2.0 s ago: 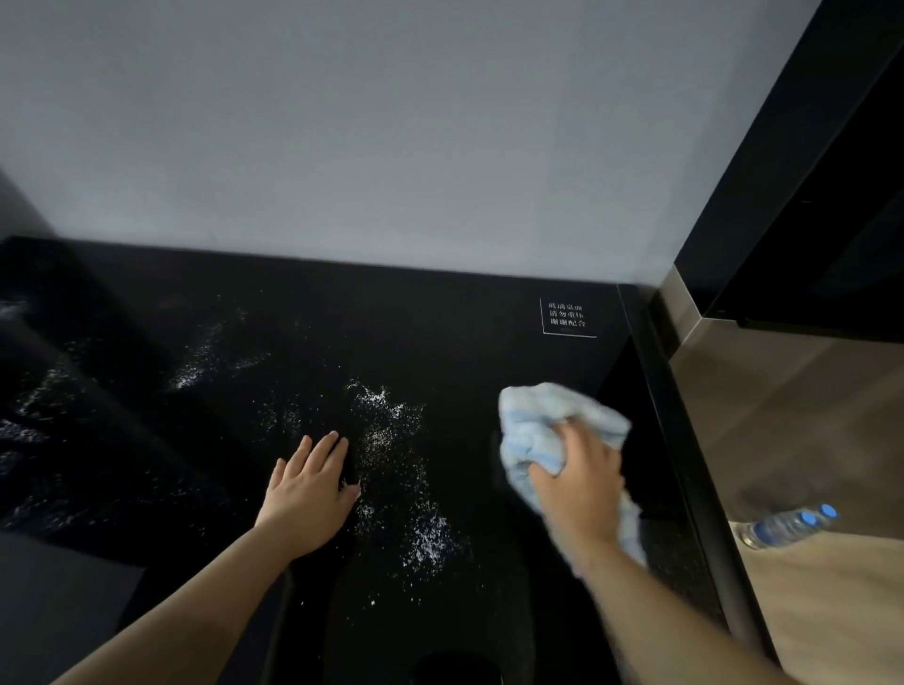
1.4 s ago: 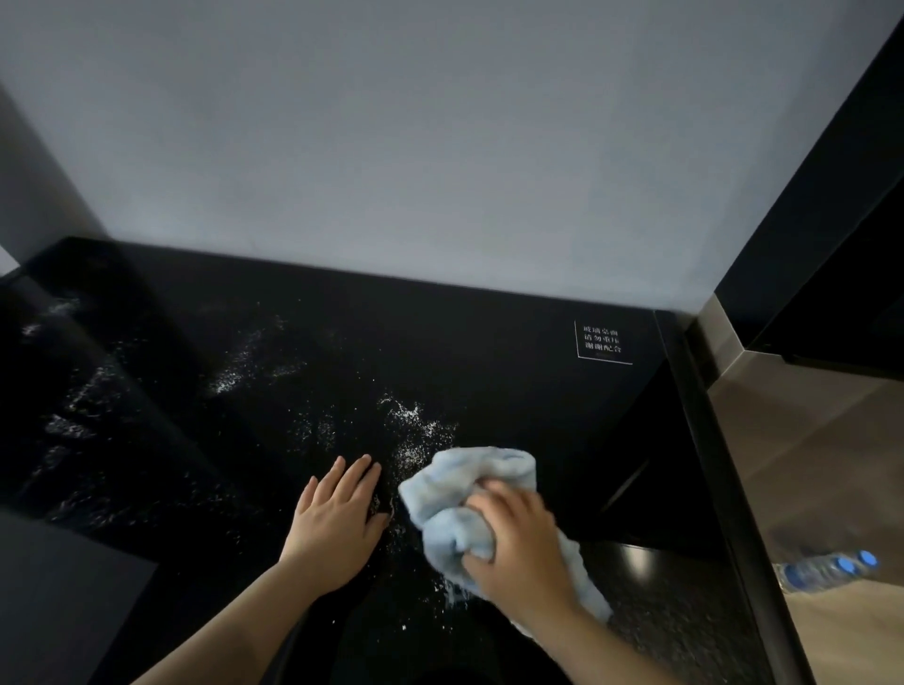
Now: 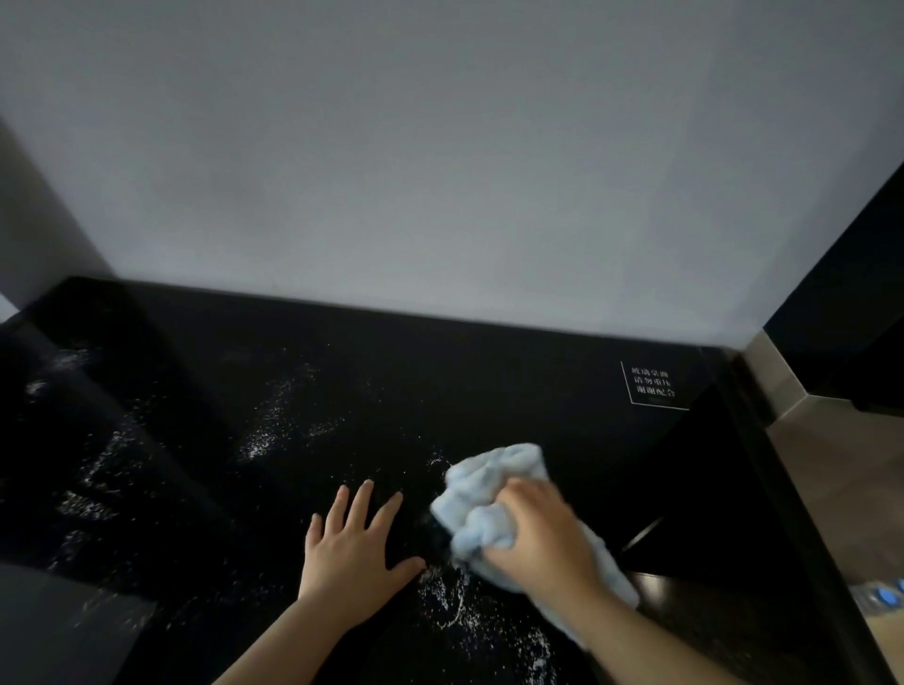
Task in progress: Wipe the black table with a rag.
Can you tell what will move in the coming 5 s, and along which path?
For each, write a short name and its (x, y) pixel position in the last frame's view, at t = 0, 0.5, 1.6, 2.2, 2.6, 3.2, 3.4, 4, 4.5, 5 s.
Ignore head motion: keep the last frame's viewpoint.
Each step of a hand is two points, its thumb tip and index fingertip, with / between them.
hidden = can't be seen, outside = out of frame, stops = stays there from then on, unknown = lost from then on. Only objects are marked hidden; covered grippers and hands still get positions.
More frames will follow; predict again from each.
light blue rag: (501, 516) (537, 489) hidden (512, 500) (483, 471) (550, 495) (575, 504) (522, 604) (537, 650) outside
left hand: (424, 552)/(396, 479) (423, 548)/(398, 476) (420, 542)/(397, 476) (415, 545)/(399, 477) (410, 546)/(397, 484) (396, 529)/(392, 487) (398, 552)/(389, 504) (407, 581)/(392, 532) (402, 613)/(399, 556) (337, 677)/(366, 614)
right hand: (483, 528)/(492, 487) (527, 484)/(529, 455) unknown

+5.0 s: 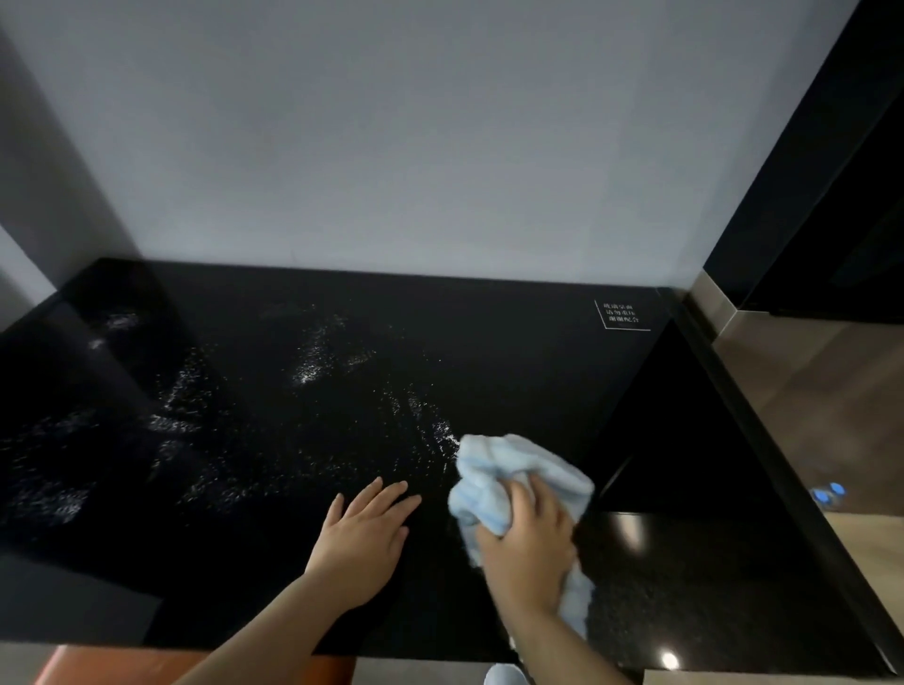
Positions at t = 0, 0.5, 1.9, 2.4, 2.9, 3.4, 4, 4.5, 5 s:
light blue rag: (520, 506) (477, 521) (530, 451) (523, 468) (494, 504) (487, 536) (446, 544) (509, 512) (526, 446)
left hand: (405, 515)/(419, 477) (385, 523)/(399, 488) (394, 502)/(368, 439) (385, 498)/(368, 443) (369, 502)/(367, 455) (363, 516)/(366, 467) (356, 523)/(364, 475) (353, 520)/(363, 474) (360, 468)/(358, 427)
right hand: (474, 519)/(489, 495) (445, 531)/(457, 508) (497, 433)/(492, 434) (491, 463)/(496, 441) (480, 509)/(474, 487) (455, 535)/(470, 522) (434, 554)/(446, 525) (489, 513)/(508, 479) (501, 437)/(513, 406)

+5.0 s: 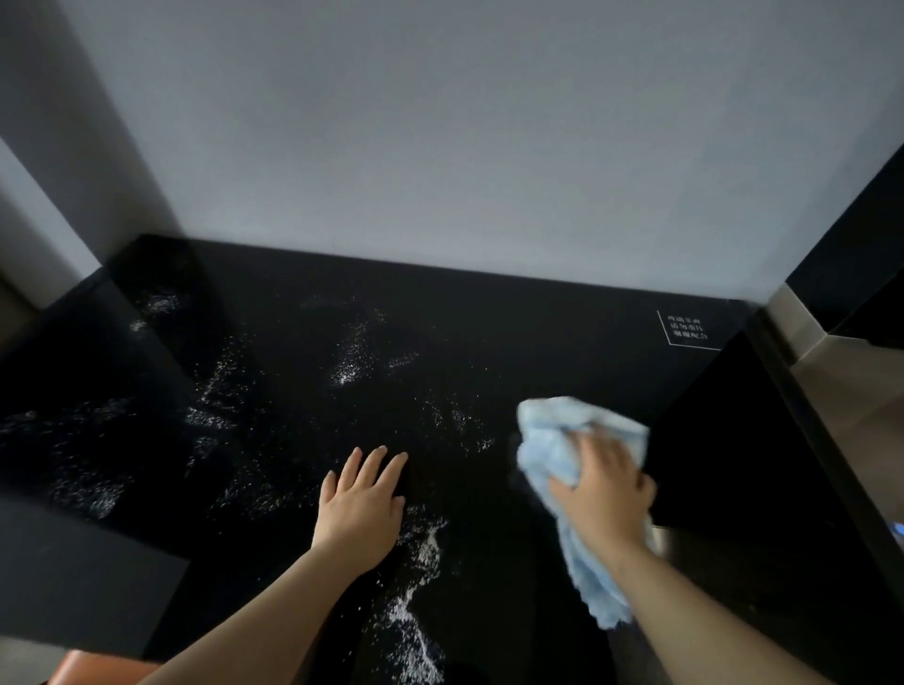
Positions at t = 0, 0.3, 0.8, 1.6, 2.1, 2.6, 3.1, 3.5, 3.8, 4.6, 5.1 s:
light blue rag: (582, 477) (503, 464) (551, 412) (525, 368) (511, 353) (505, 341) (527, 334) (532, 306) (531, 322) (516, 444) (517, 504)
left hand: (400, 485)/(398, 438) (411, 457)/(405, 426) (429, 428)/(415, 394) (446, 348)/(434, 326) (437, 351)/(427, 330) (432, 356)/(426, 333) (435, 355)/(429, 334) (435, 354)/(428, 332) (433, 354)/(427, 332) (424, 426)/(425, 400) (413, 480)/(418, 446)
right hand: (554, 464)/(568, 431) (511, 454)/(486, 468) (579, 377)/(591, 383) (515, 367)/(512, 372) (499, 377)/(500, 361) (493, 366)/(488, 344) (535, 288)/(521, 314) (493, 307)/(500, 297) (510, 323)/(497, 337) (495, 426)/(482, 449) (490, 507)/(488, 506)

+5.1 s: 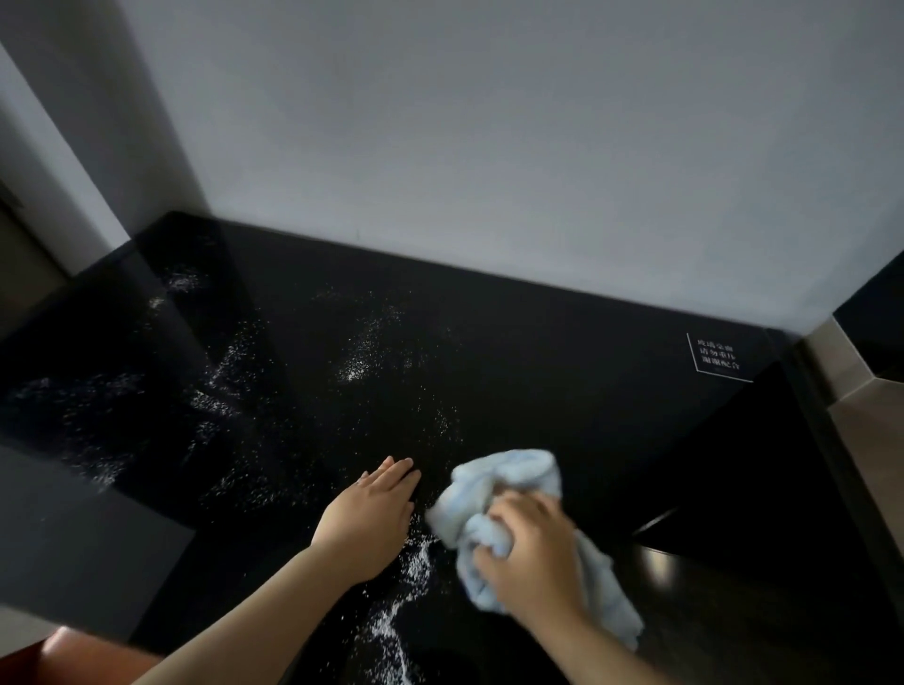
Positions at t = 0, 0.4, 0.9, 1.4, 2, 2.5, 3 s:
light blue rag: (516, 530) (471, 546) (412, 567) (453, 618) outside (351, 683) outside
left hand: (411, 490)/(419, 454) (363, 518)/(381, 479) (288, 534)/(299, 488) (344, 613)/(359, 586) outside/(385, 661) (235, 663)/(269, 607) outside/(386, 648)

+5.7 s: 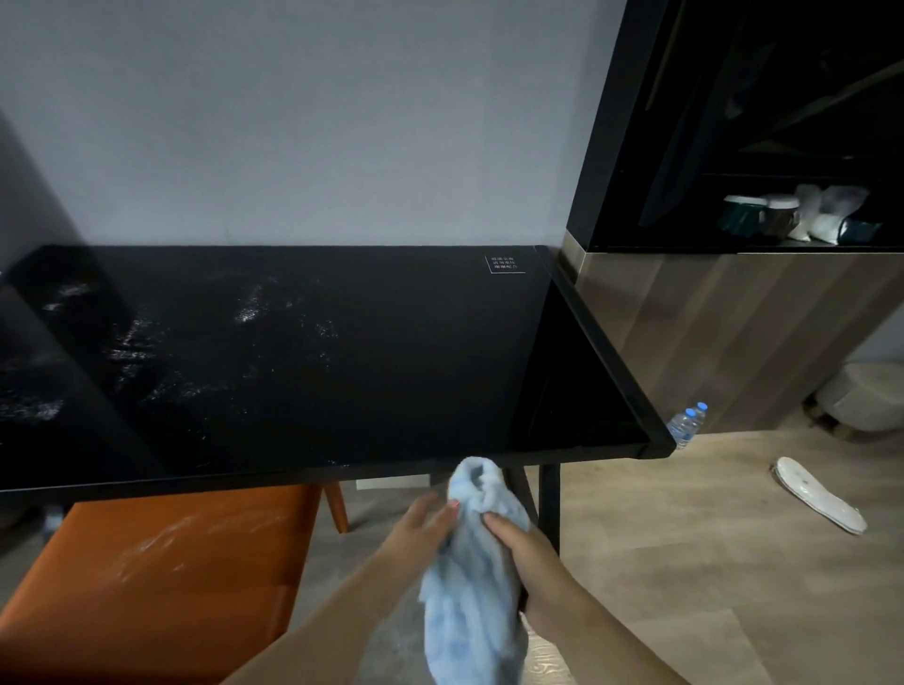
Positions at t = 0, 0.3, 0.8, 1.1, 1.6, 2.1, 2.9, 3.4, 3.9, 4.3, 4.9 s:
light blue rag: (475, 572) (462, 542) (424, 481) (435, 484) (459, 481) (442, 454) (488, 438) (563, 414) (423, 349) (385, 366) (430, 285)
left hand: (453, 504)/(444, 494) (438, 472)/(440, 489) (393, 415)/(406, 413) (321, 375)/(352, 372) (424, 416)/(410, 417) (431, 431)/(390, 350) (422, 352)/(460, 388) (409, 372)/(407, 363) (324, 306)/(335, 307) (288, 310)/(298, 318) (293, 310)/(278, 295)
right hand: (475, 517)/(465, 529) (483, 459)/(454, 485) (456, 453)/(452, 429) (500, 423)/(522, 438) (495, 420)/(477, 429) (483, 433)/(482, 402) (492, 391)/(494, 365) (568, 366)/(605, 361) (423, 313)/(429, 292) (373, 357)/(365, 318) (419, 270)/(428, 248)

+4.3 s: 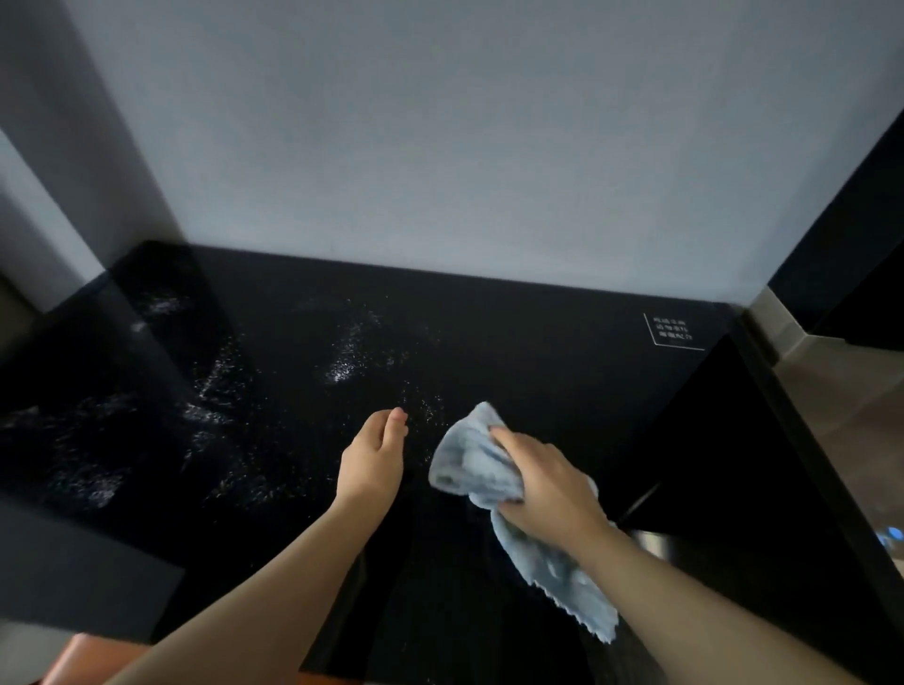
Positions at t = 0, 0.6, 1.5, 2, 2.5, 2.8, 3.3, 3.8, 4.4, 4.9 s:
light blue rag: (516, 508) (574, 359) (472, 327) (462, 293) (447, 291) (411, 323) (443, 312) (434, 327) (466, 319) (459, 309)
left hand: (395, 409)/(405, 411) (396, 377)/(379, 349) (331, 339)/(309, 320) (309, 338)/(302, 335) (306, 341)/(311, 337) (310, 343)/(308, 335) (310, 347)/(307, 344) (318, 342)/(314, 312) (328, 340)/(314, 317) (326, 346)/(313, 316)
right hand: (499, 488)/(493, 425) (562, 337)/(576, 305) (460, 301)/(443, 285) (453, 286)/(448, 260) (436, 284)/(425, 265) (380, 321)/(379, 313) (416, 310)/(405, 306) (411, 324)/(394, 310) (438, 312)/(438, 305) (432, 290)/(437, 267)

